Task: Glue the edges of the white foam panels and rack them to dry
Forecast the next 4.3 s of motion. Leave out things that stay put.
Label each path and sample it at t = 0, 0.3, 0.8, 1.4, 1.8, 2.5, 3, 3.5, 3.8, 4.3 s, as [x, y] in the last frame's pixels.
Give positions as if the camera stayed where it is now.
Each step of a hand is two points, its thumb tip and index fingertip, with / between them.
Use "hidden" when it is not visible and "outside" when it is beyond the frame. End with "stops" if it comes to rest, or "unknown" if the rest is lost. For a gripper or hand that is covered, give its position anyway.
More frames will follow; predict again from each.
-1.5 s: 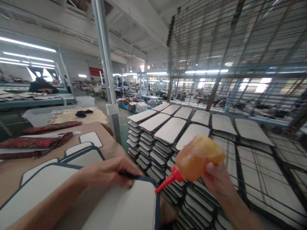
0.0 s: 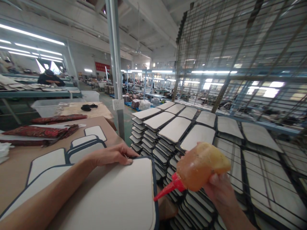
glue bottle with red nozzle: [200, 167] [198, 164] [200, 169] [203, 172] [201, 168] [191, 156] [181, 154] [176, 156] [176, 158] [177, 163]
white foam panel with dark edge: [106, 198] [107, 197] [106, 196] [107, 192] [115, 179] [125, 174] [122, 175] [120, 178] [120, 181] [121, 181]
left hand: [134, 164]/[143, 168] [137, 163]/[146, 165] [136, 162]/[144, 164] [131, 156]/[142, 156] [130, 149]/[136, 146] [129, 148]/[130, 142] [124, 148]/[126, 141] [122, 146]/[125, 141] [124, 146]/[127, 142] [127, 143]/[129, 141]
right hand: [211, 171]/[202, 147] [208, 168]/[200, 146] [211, 174]/[204, 148] [213, 180]/[198, 154] [207, 171]/[210, 160] [194, 158]/[199, 148] [183, 157]/[187, 149] [180, 158]/[181, 151] [180, 160]/[182, 148] [181, 166]/[183, 149]

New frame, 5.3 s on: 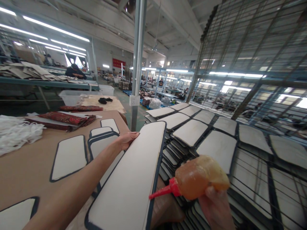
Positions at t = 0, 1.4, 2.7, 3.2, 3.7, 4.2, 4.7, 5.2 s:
glue bottle with red nozzle: [199, 177] [203, 180] [177, 174] [164, 174] [156, 174] [158, 168] [198, 144] [201, 142]
white foam panel with dark edge: [134, 172] [134, 162] hidden hidden [135, 159] [129, 165] [120, 169] [122, 173]
left hand: [144, 135]/[143, 135] [133, 128]/[135, 128] unknown
right hand: [208, 186]/[202, 163] [208, 187]/[213, 169] [191, 170]/[179, 165] [175, 172]/[162, 167] [166, 169]/[153, 166] [171, 167]/[160, 163] [210, 142]/[203, 136] [209, 142]/[205, 132]

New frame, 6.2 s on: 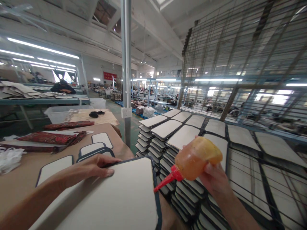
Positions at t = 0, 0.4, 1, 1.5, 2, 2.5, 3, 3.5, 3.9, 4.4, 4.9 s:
glue bottle with red nozzle: [196, 159] [196, 161] [198, 164] [203, 166] [205, 168] [201, 167] [197, 167] [192, 169] [191, 173] [189, 177] [184, 181]
white foam panel with dark edge: [106, 201] [105, 199] [106, 196] [112, 189] [123, 182] [126, 181] [127, 183] [125, 184] [124, 185] [124, 184] [125, 182]
left hand: [117, 172]/[128, 165] [115, 172]/[126, 165] [117, 168]/[125, 162] [117, 165]/[125, 159] [123, 164]/[128, 158] [125, 163]/[130, 158] [127, 162]/[131, 158] [129, 159]/[132, 157] [130, 156]/[132, 155] [131, 152]/[132, 153] [132, 147]/[132, 149]
right hand: [207, 163]/[198, 140] [208, 166]/[195, 139] [210, 169]/[196, 145] [210, 169]/[211, 148] [208, 170]/[215, 156] [203, 169]/[210, 157] [198, 169]/[205, 156] [194, 172]/[202, 156] [193, 177]/[201, 157] [190, 181]/[198, 159] [185, 186]/[194, 161]

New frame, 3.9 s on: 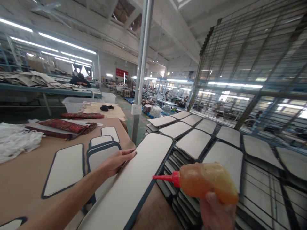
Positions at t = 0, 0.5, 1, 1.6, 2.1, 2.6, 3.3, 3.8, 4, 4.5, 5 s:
glue bottle with red nozzle: [205, 182] [202, 186] [197, 190] [194, 194] [189, 200] [184, 206] [199, 163] [190, 186] [197, 177] [182, 191] [186, 183]
white foam panel with dark edge: [132, 182] [131, 182] [131, 180] [134, 174] [134, 171] [135, 165] [149, 171] [155, 166] [156, 167] [153, 168] [150, 168]
left hand: [140, 153]/[141, 152] [141, 150]/[141, 150] [142, 145]/[141, 146] [143, 142]/[141, 143] [142, 139]/[140, 141] [136, 135]/[138, 138] [153, 150]/[152, 148] [151, 156]/[151, 143] [153, 157]/[152, 146] [151, 155]/[150, 143] [148, 156]/[147, 142]
right hand: [208, 187]/[217, 167] [205, 192]/[213, 169] [200, 196]/[208, 170] [196, 203]/[203, 172] unknown

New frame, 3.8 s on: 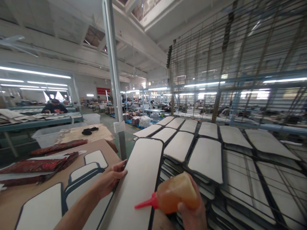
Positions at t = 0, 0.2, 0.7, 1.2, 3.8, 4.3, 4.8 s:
glue bottle with red nozzle: [176, 194] [179, 182] [168, 202] [171, 192] hidden hidden outside
white foam panel with dark edge: [138, 184] [139, 185] [137, 187] [134, 188] [278, 201] [281, 204] hidden
left hand: [133, 175]/[134, 160] [135, 176]/[136, 162] [133, 174]/[134, 160] [129, 175]/[130, 160] [250, 172]/[238, 157] [250, 165]/[239, 152] unknown
right hand: [179, 204]/[185, 176] [180, 191]/[189, 166] [171, 211]/[180, 176] [171, 197]/[180, 170] unknown

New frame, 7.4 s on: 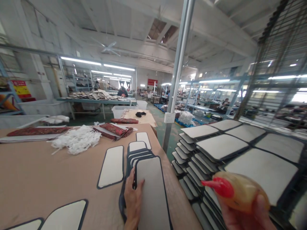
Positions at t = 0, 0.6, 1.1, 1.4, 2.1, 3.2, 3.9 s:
glue bottle with red nozzle: hidden [245, 175] [233, 184] [234, 188] [247, 194] [245, 205] [243, 209]
white foam panel with dark edge: [152, 194] outside outside outside outside outside outside
left hand: [140, 178]/[134, 168] [157, 221]/[177, 204] outside outside outside/[176, 223] [147, 207]/[165, 194] [146, 199]/[160, 184]

